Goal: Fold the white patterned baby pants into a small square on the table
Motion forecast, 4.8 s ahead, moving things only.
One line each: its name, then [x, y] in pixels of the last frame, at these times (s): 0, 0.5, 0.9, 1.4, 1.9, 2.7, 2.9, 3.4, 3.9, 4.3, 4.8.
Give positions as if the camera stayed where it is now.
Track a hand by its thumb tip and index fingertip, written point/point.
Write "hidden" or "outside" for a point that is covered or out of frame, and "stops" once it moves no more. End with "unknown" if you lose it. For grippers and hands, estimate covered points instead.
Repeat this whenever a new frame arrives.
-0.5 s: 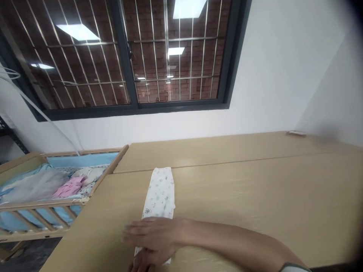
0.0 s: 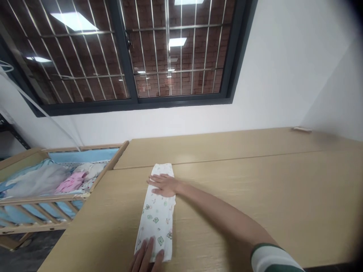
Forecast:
white patterned baby pants: [158, 208] [170, 204] [179, 203] [182, 217] [182, 194] [180, 186] [177, 184] [180, 186] [178, 180] [177, 174] [175, 173]
right hand: [152, 191]/[148, 181] [163, 173]/[158, 168] [174, 184]/[170, 181] outside [189, 181]/[186, 177] [171, 201]/[161, 191] [168, 193]/[162, 184] [172, 173]/[169, 165] [191, 190]/[185, 189] [185, 171]/[185, 170] [180, 170]/[179, 160]

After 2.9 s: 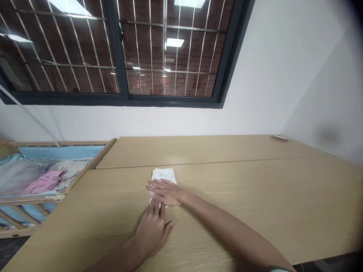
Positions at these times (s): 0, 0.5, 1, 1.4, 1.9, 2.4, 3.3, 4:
white patterned baby pants: [163, 186] [165, 188] [164, 182] [164, 176] [162, 175] [162, 175] [162, 180] [161, 181]
left hand: [171, 221]/[164, 205] [158, 207]/[161, 204] [154, 195]/[155, 195] [154, 173]/[152, 177] [160, 173]/[156, 164] [161, 181]/[155, 168] [155, 186]/[153, 179] [173, 210]/[169, 196]
right hand: [153, 195]/[147, 186] [159, 175]/[157, 166] [176, 193]/[170, 192] [172, 173]/[172, 171] [168, 171]/[167, 161] [169, 176]/[170, 165] [164, 169]/[166, 159] [158, 189]/[150, 184]

